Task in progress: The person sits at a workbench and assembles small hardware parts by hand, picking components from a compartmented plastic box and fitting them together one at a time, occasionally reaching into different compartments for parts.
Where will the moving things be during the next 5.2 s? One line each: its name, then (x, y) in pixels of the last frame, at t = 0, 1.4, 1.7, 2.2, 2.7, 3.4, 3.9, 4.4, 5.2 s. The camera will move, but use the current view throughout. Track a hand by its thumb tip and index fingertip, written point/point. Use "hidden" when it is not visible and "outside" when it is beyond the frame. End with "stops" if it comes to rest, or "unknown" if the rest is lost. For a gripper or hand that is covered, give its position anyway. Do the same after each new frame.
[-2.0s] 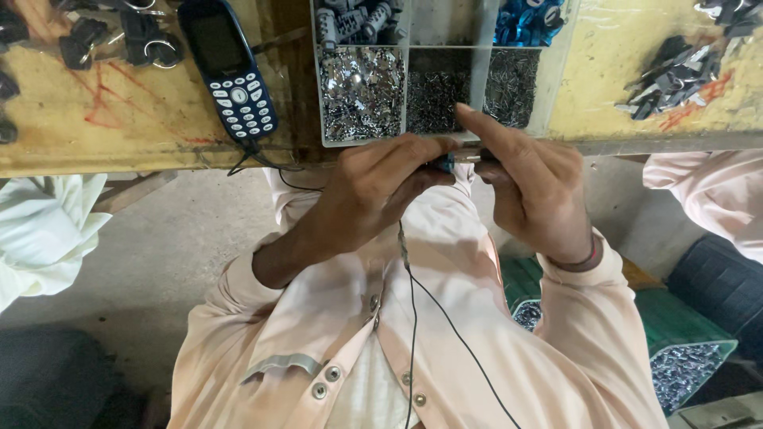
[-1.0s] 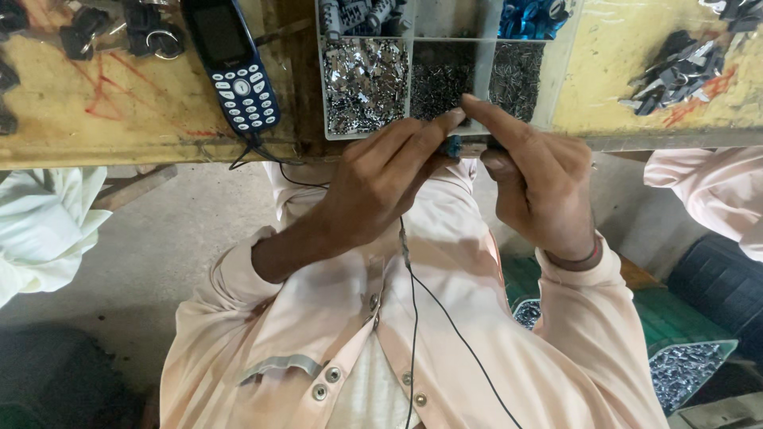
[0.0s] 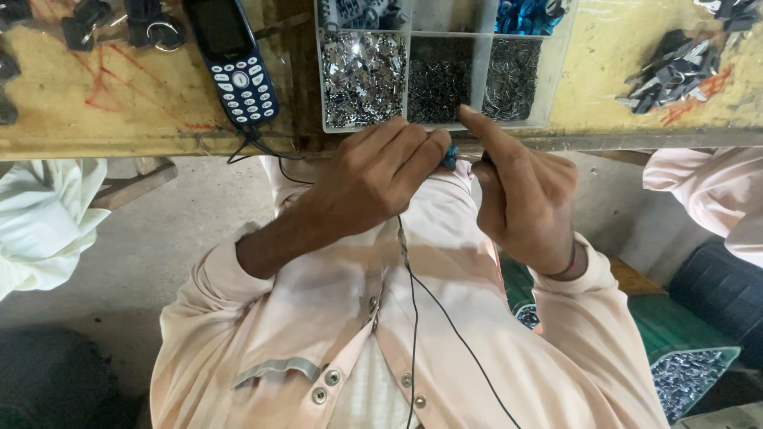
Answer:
grey lock cylinder with blue cap: (448, 156) (476, 189) (490, 195) (473, 190) (416, 181) (420, 190) (442, 189) (444, 178) (453, 197)
black-headed keys on a ring: (486, 157) (519, 186) (528, 188) (538, 185) (578, 201) (540, 236) (532, 153) (529, 166) (511, 203)
left hand: (433, 159)/(440, 132) (446, 197)/(461, 169) (468, 215)/(475, 179) (492, 223)/(505, 172) (437, 186)/(434, 150) (441, 199)/(437, 161) (462, 206)/(466, 161) (466, 198)/(466, 152) (468, 216)/(472, 173)
right hand: (484, 154)/(476, 112) (524, 168)/(520, 162) (521, 171)/(526, 160) (526, 163)/(537, 155) (557, 222)/(582, 198) (510, 242)/(512, 250) (557, 151)/(529, 137) (549, 163)/(512, 153) (507, 185)/(501, 166)

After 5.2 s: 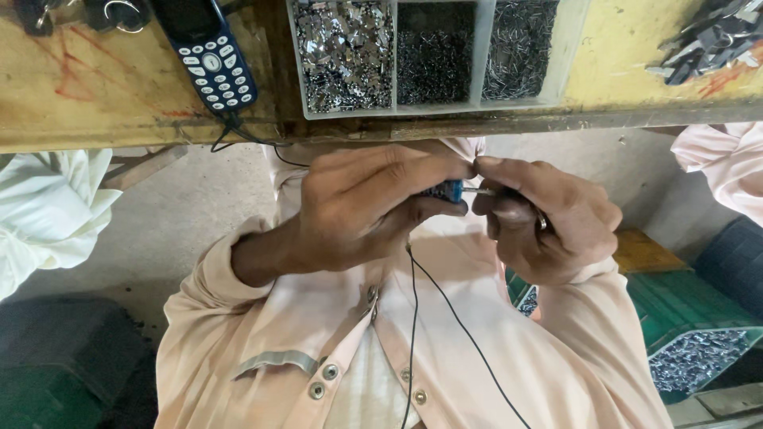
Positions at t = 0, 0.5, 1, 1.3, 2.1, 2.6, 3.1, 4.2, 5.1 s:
grey lock cylinder with blue cap: (441, 191) (440, 189) (396, 164) (414, 204) (442, 201) (444, 183) (431, 182) (413, 180) (418, 166)
black-headed keys on a ring: (507, 197) (509, 201) (657, 226) (532, 233) (519, 215) (504, 192) (460, 191) (472, 188) (459, 172)
left hand: (460, 210)/(461, 165) (463, 214)/(463, 174) (424, 202)/(427, 160) (402, 240)/(428, 201) (433, 209)/(442, 178) (432, 198)/(441, 165) (424, 185)/(427, 163) (424, 205)/(440, 189) (428, 185)/(409, 137)
right hand: (504, 175)/(496, 155) (504, 177)/(490, 154) (559, 232)/(563, 198) (506, 245)/(514, 203) (439, 222)/(452, 183) (443, 203)/(457, 158) (417, 215)/(454, 178) (446, 197)/(447, 167) (455, 183)/(469, 108)

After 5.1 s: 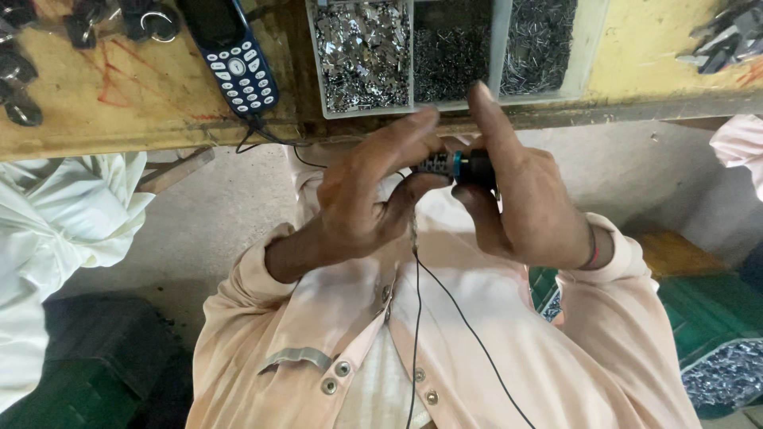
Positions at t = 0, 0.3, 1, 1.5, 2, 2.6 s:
grey lock cylinder with blue cap: (438, 164) (487, 116) outside stops
black-headed keys on a ring: (479, 168) (530, 124) (664, 8) stops
left hand: (447, 181)/(427, 131) (396, 148)/(392, 87) (464, 276)/(466, 249) (491, 268)/(470, 220) (475, 318)/(506, 212) (250, 299)/(301, 100)
right hand: (475, 180)/(489, 102) (672, 40)/outside (503, 158)/(416, 212) (546, 174)/(416, 182) (612, 151)/(459, 181) (427, 188)/(404, 78)

